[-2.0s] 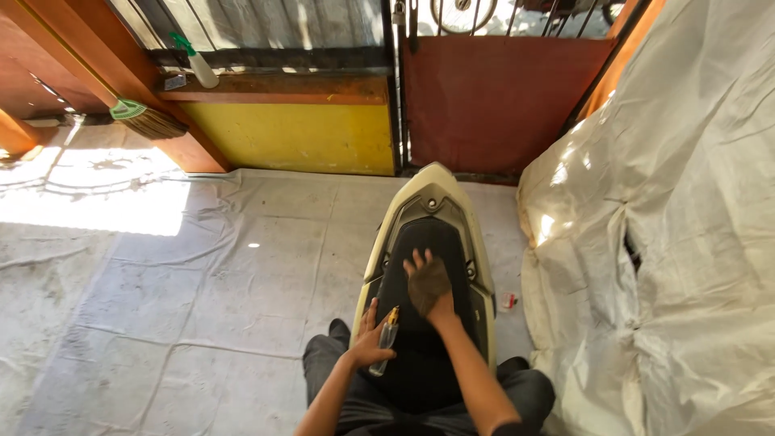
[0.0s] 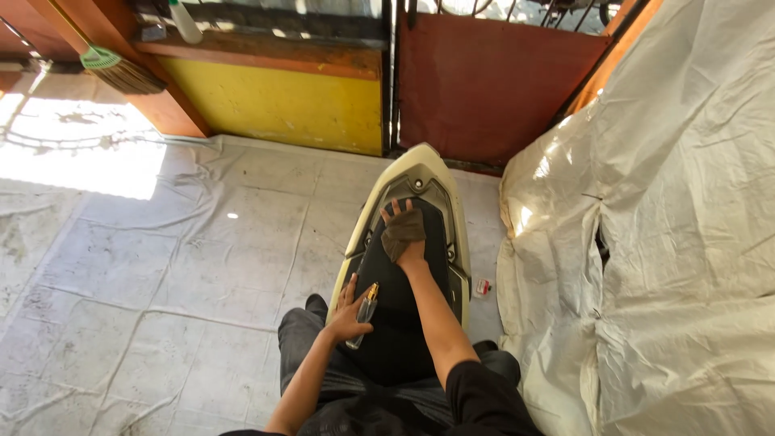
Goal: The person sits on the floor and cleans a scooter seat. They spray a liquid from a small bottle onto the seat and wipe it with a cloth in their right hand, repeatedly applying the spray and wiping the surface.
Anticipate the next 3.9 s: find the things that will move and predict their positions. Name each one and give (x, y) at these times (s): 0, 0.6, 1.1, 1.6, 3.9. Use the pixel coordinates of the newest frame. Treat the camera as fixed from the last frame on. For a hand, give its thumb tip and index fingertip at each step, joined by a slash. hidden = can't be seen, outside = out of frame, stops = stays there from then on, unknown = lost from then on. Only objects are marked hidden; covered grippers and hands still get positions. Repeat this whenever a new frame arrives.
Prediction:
small clear spray bottle with orange nozzle: (362, 315) (360, 304) (354, 306) (351, 307) (342, 296)
brown cleaning cloth: (403, 233) (409, 284) (414, 325) (428, 277) (416, 305)
left hand: (373, 328)/(374, 286) (375, 314)/(365, 277) (371, 309)/(352, 271) (364, 308)/(349, 273) (367, 289)/(349, 272)
right hand: (385, 231)/(380, 210) (396, 280)/(390, 257) (396, 317)/(390, 292) (410, 272)/(407, 251) (398, 293)/(395, 270)

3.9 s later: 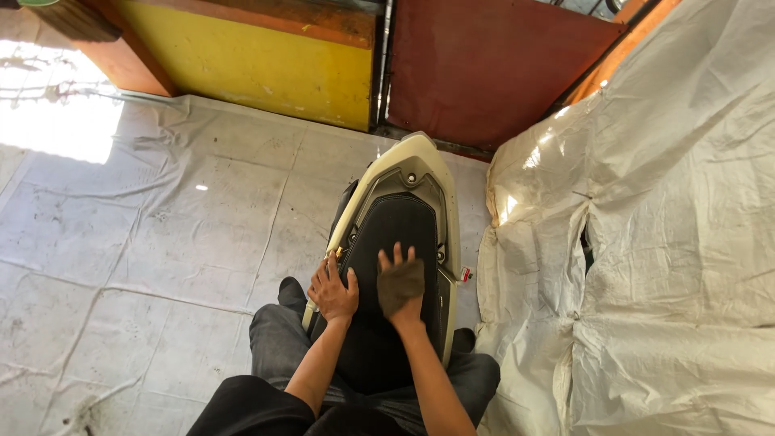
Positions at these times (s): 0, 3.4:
brown cleaning cloth: (401, 287) (395, 234)
right hand: (382, 275)/(381, 250) (409, 223)/(410, 204)

